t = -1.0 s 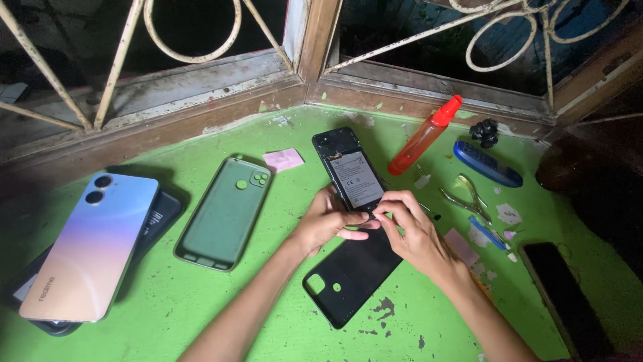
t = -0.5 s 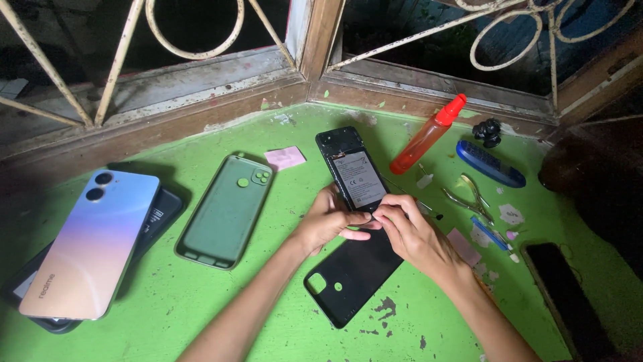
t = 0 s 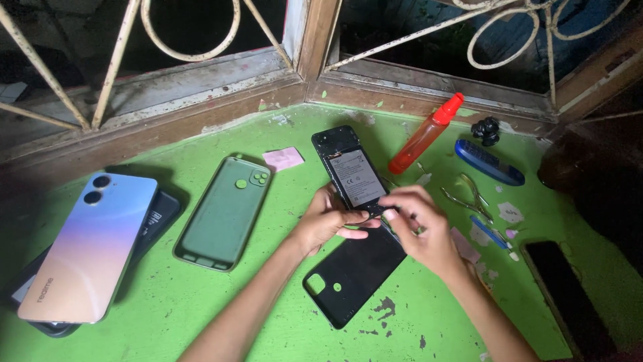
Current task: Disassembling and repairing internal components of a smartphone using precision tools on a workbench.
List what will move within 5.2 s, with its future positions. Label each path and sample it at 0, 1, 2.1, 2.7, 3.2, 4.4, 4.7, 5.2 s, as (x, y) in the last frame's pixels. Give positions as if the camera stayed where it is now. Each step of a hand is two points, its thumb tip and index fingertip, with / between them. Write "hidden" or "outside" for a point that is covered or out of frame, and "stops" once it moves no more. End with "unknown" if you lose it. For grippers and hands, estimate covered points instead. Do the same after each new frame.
thin metal precision tool: (410, 227) (420, 215) (418, 228) (416, 229) (418, 229) (415, 235) stops
right hand: (391, 211)/(383, 203) (401, 221)/(410, 211) (396, 219)/(401, 206) (392, 217)/(394, 208) (390, 215)/(392, 209) (394, 213)/(385, 197) (391, 213)/(388, 210) (387, 213)/(390, 204)

